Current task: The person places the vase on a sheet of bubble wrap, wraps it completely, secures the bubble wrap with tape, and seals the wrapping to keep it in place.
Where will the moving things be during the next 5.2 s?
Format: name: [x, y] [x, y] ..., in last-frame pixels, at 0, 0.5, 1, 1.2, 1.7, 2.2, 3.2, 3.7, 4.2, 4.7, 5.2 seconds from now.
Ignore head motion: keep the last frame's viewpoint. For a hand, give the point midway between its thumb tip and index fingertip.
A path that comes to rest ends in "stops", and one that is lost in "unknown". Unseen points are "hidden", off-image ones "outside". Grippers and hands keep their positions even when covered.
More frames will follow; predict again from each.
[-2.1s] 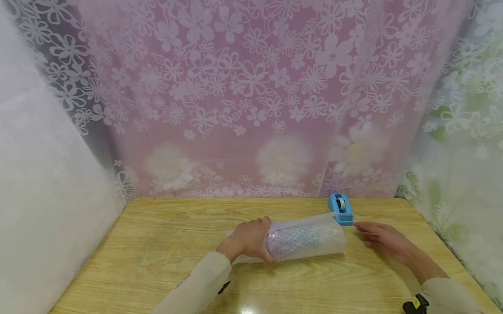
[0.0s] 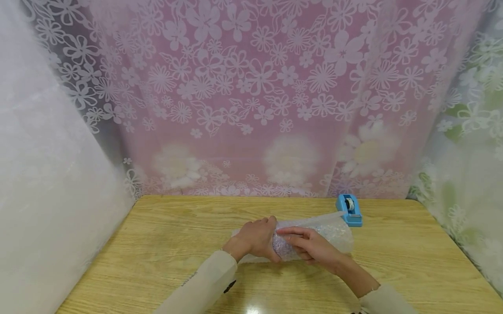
left hand: [283, 246] [284, 246] [287, 246] [288, 243] [286, 239] [288, 240] [289, 241] [290, 242] stops

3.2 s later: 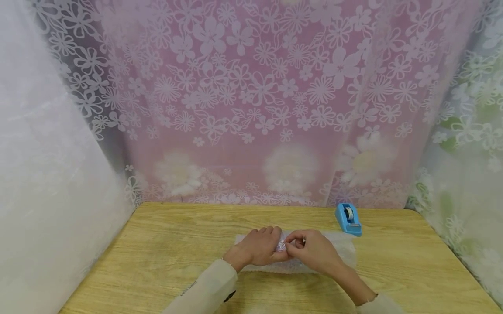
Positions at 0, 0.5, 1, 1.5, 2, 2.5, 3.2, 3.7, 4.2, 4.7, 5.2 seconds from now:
left hand: [289, 249] [290, 249] [291, 249] [292, 248] [293, 247] [292, 247] [293, 246] [292, 244] [295, 235] [287, 234] [292, 234]
right hand: [289, 245] [289, 244] [290, 244] [289, 242] [290, 238] [290, 234] [289, 235] [292, 232] [298, 228] [308, 232] [317, 268]

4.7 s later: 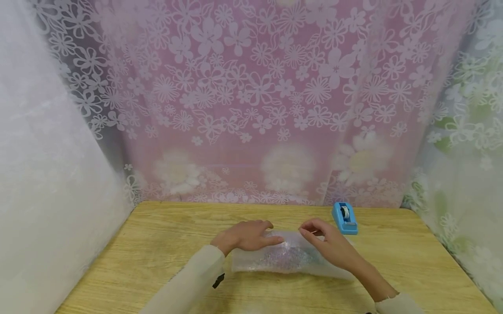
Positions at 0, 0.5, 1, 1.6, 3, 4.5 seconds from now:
vase in bubble wrap: [291, 252] [291, 253] [291, 252] [290, 250] [276, 247] [276, 235]
left hand: [283, 232] [289, 232] [290, 236] [287, 236] [273, 239] [273, 225]
right hand: [305, 230] [313, 265] [313, 270] [309, 263] [291, 237] [289, 221]

